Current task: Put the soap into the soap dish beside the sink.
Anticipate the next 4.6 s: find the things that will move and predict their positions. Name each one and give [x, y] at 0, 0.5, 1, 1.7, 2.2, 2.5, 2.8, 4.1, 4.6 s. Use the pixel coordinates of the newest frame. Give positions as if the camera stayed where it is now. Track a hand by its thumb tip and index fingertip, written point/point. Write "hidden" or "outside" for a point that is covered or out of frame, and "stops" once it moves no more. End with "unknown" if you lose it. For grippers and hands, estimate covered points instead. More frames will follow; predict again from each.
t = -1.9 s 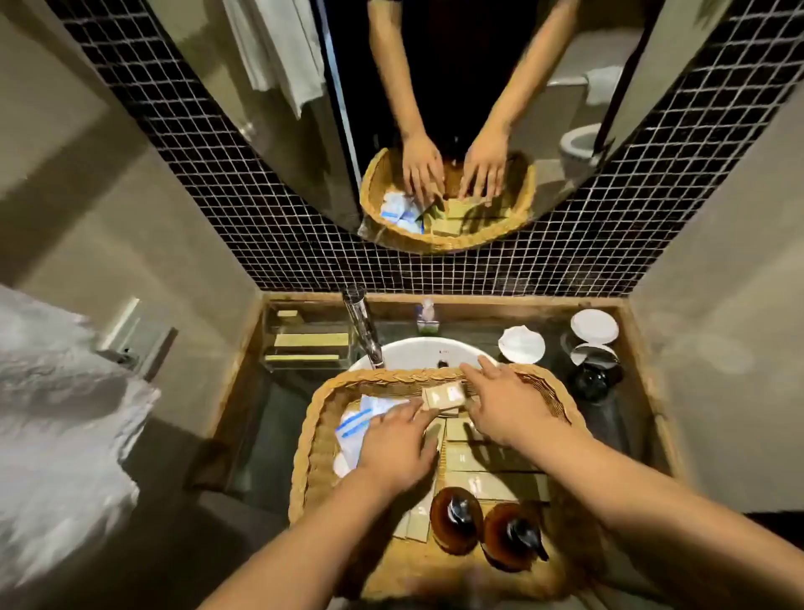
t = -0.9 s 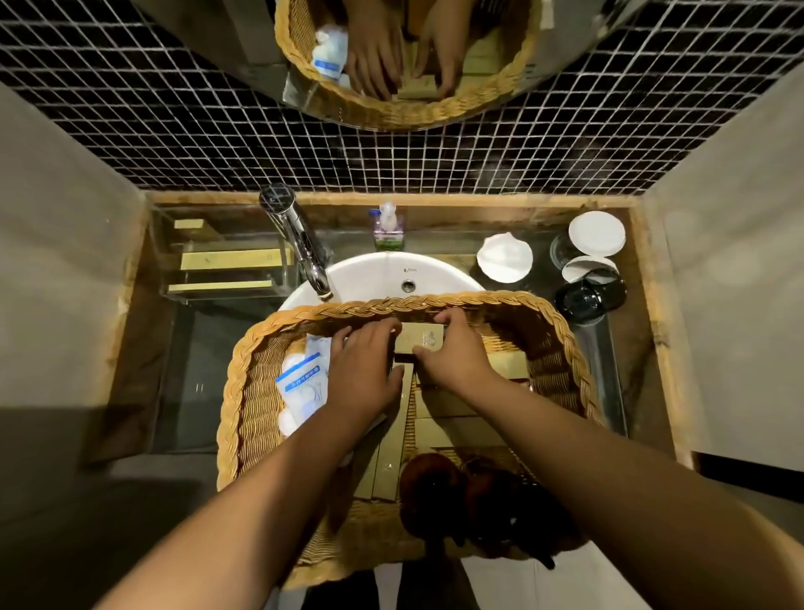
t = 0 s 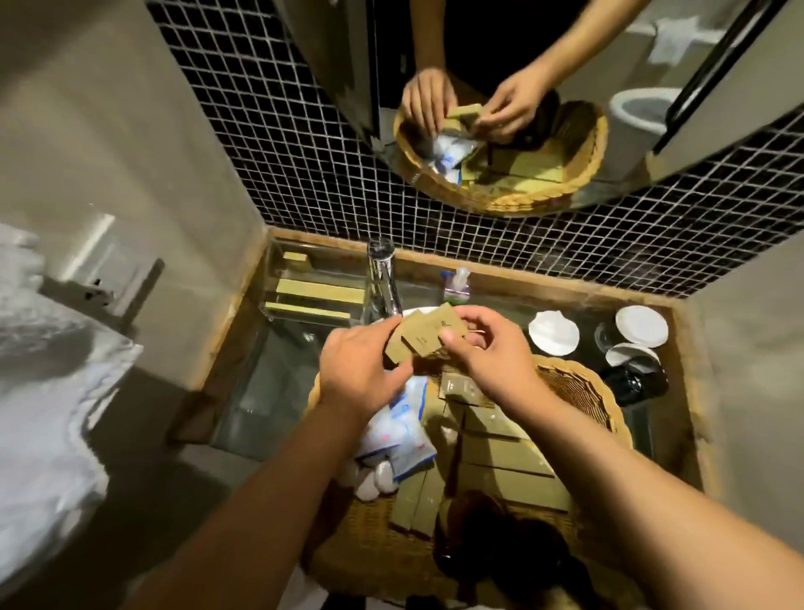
small tan box: [433, 330] [416, 299] [370, 293] [337, 277] [320, 269] [312, 265] [317, 267] [311, 259] [314, 260]
small tan box: [401, 345] [375, 296] [353, 295] hidden hidden hidden [294, 264] stops
left hand: [407, 357]/[401, 317] [379, 324]/[352, 251] [331, 317]/[345, 279] [280, 268]/[279, 243] [297, 278]/[294, 249] [299, 285]/[282, 235] [301, 306]/[293, 262] [303, 294]/[289, 257] [310, 294]/[296, 260]
right hand: [444, 334]/[448, 315] [405, 309]/[399, 291] [373, 303]/[357, 282] [300, 277]/[299, 244] [318, 273]/[311, 242] [322, 283]/[315, 251] [317, 298]/[314, 273] [306, 295]/[310, 259] [348, 307]/[344, 259]

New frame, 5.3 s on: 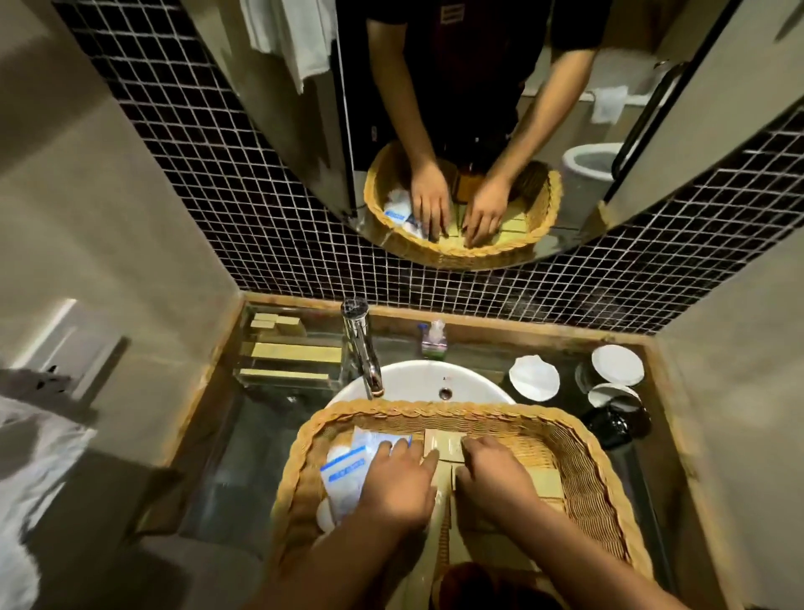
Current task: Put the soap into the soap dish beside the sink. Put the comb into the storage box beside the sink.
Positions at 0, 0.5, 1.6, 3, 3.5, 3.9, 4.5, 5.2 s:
small tan box: [445, 444] [444, 447] [265, 324] [284, 325] stops
left hand: [435, 482]/[433, 444] [432, 473]/[430, 424] [271, 351]/[262, 306] [282, 359]/[271, 319] [277, 362]/[271, 321] [277, 360]/[271, 323] [266, 341]/[265, 319] [429, 567]/[431, 525]
right hand: [461, 464]/[460, 444] [450, 453]/[461, 441] [278, 327]/[269, 316] [299, 358]/[292, 324] [296, 365]/[287, 320] [287, 359]/[287, 318] [309, 351]/[297, 301] [504, 520]/[485, 486]

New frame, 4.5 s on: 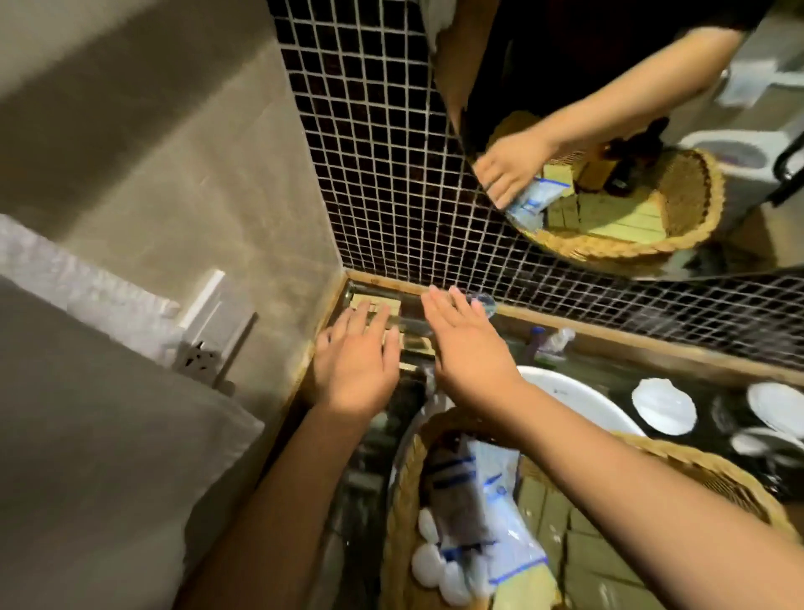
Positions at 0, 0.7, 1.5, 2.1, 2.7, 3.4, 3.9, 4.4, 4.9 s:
long narrow tan box: [530, 509] [530, 509] [532, 532] [522, 512] [544, 506] [538, 434] [410, 365] [366, 337] [362, 326]
left hand: [391, 330]/[385, 303] outside/[560, 561] outside/[530, 575] [509, 593]/[538, 526] outside/[560, 563] [539, 467]/[518, 396] [399, 365]/[368, 320] [357, 330]/[331, 301] [366, 377]/[376, 322]
right hand: [436, 347]/[426, 288] [663, 582]/[630, 532] [530, 507]/[535, 491] [519, 492]/[531, 444] [548, 473]/[547, 453] [497, 358]/[479, 345] [428, 386]/[425, 334] [422, 376]/[392, 332] [415, 359]/[388, 318]

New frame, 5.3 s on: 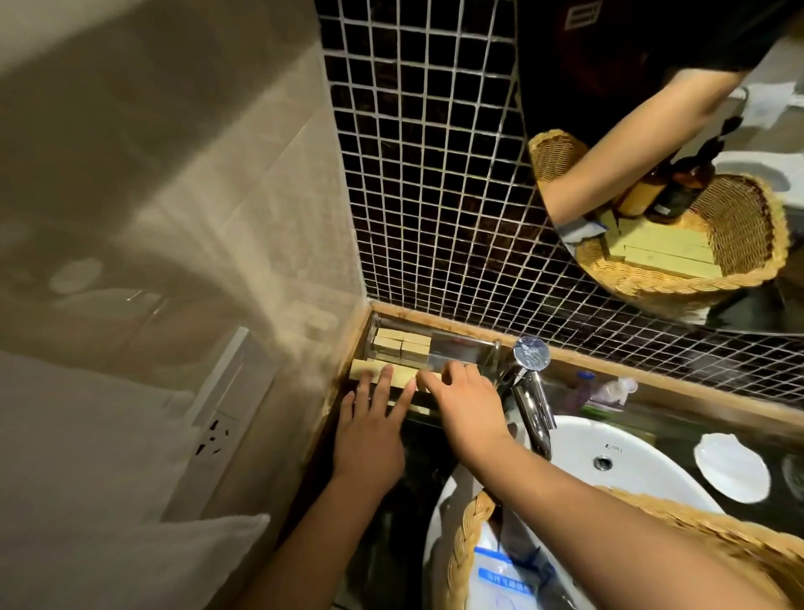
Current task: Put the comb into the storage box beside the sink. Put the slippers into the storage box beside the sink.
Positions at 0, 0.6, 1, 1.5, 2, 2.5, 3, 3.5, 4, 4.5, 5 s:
long narrow tan box: [394, 375] [409, 374] [411, 375] [423, 378] [425, 378] [406, 371] stops
left hand: [401, 432]/[411, 372] [407, 426]/[417, 366] [403, 430]/[411, 370] [408, 425]/[413, 370] [407, 430]/[415, 371] [450, 428]/[439, 374] outside outside outside outside outside/[718, 552]
right hand: [448, 408]/[426, 367] [460, 412]/[440, 364] [460, 412]/[439, 363] [424, 420]/[433, 377] [428, 434]/[434, 382] [494, 459]/[494, 390] outside outside outside outside outside/[726, 605]

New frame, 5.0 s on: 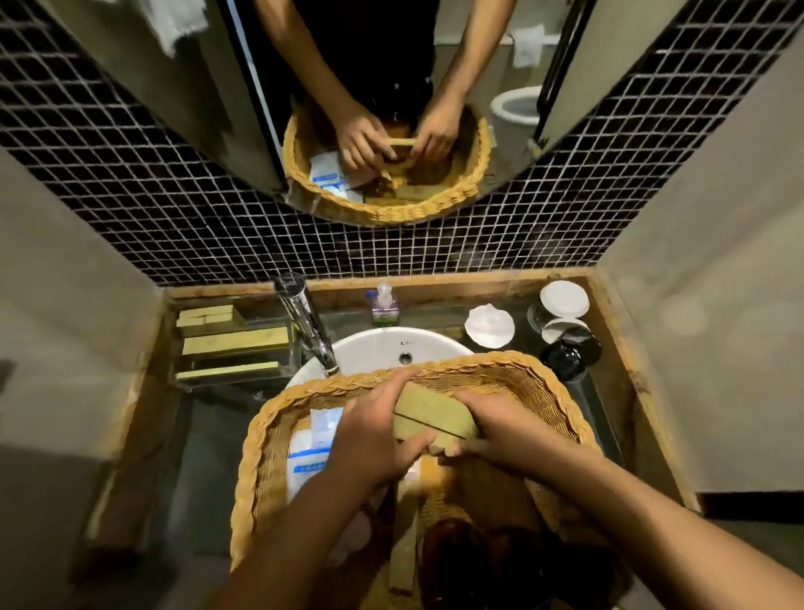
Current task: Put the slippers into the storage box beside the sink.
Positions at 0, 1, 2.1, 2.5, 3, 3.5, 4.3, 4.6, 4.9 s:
long tan box: [435, 410] [225, 314] [231, 342] [232, 342] [234, 343] [235, 352] [231, 330] [225, 319] [215, 347]
long tan box: [427, 436] [193, 352] [214, 363] [215, 363] [229, 366] [229, 365] [229, 363] [235, 368] [235, 368]
left hand: [436, 438]/[421, 375] [171, 347]/[142, 322] [228, 380]/[206, 347] [232, 384]/[204, 344] [237, 384]/[217, 350] [238, 392]/[217, 360] [238, 388]/[220, 356] [233, 384]/[208, 350] [219, 387]/[187, 334]
right hand: [441, 453]/[442, 410] [231, 342]/[227, 325] [254, 355]/[236, 352] [258, 355]/[238, 352] [271, 353]/[248, 350] [268, 359]/[251, 362] [273, 353]/[248, 328] [227, 340]/[246, 327] [220, 349]/[246, 350]

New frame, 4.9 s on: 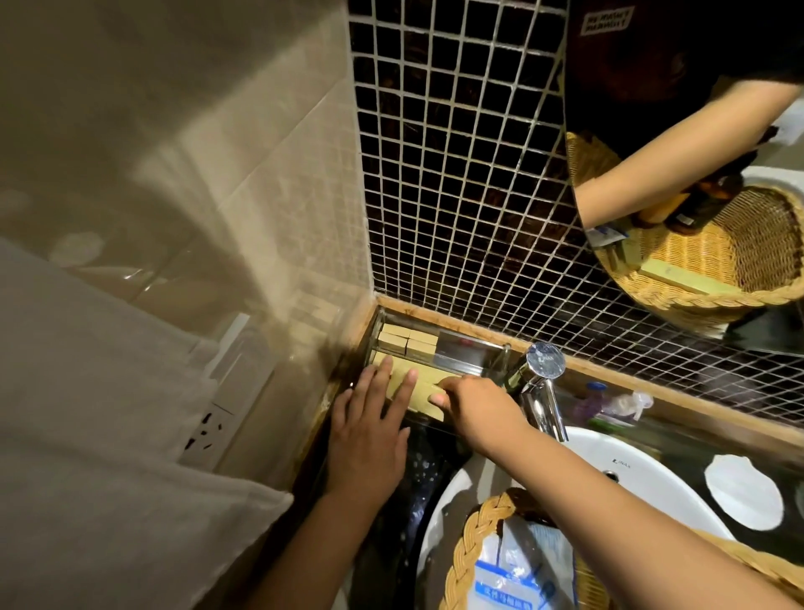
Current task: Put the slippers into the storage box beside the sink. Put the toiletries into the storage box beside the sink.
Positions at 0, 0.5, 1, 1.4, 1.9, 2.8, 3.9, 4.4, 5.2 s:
long tan box: [421, 386] [411, 402] [415, 392] [416, 393] [420, 399] [424, 409] [442, 443] stops
blue and white packet: outside outside outside outside outside outside outside [562, 606] [555, 422]
left hand: [411, 433]/[407, 366] [382, 415]/[398, 382] [400, 418]/[403, 376] [414, 428]/[414, 382] [414, 430]/[415, 387] [410, 440]/[417, 394] outside outside [587, 442]/[583, 381]
right hand: [428, 393]/[445, 399] [454, 430]/[432, 386] [456, 421]/[430, 387] [449, 421]/[429, 387] [433, 452]/[428, 400] [461, 450]/[454, 432] outside outside [620, 481]/[639, 374]

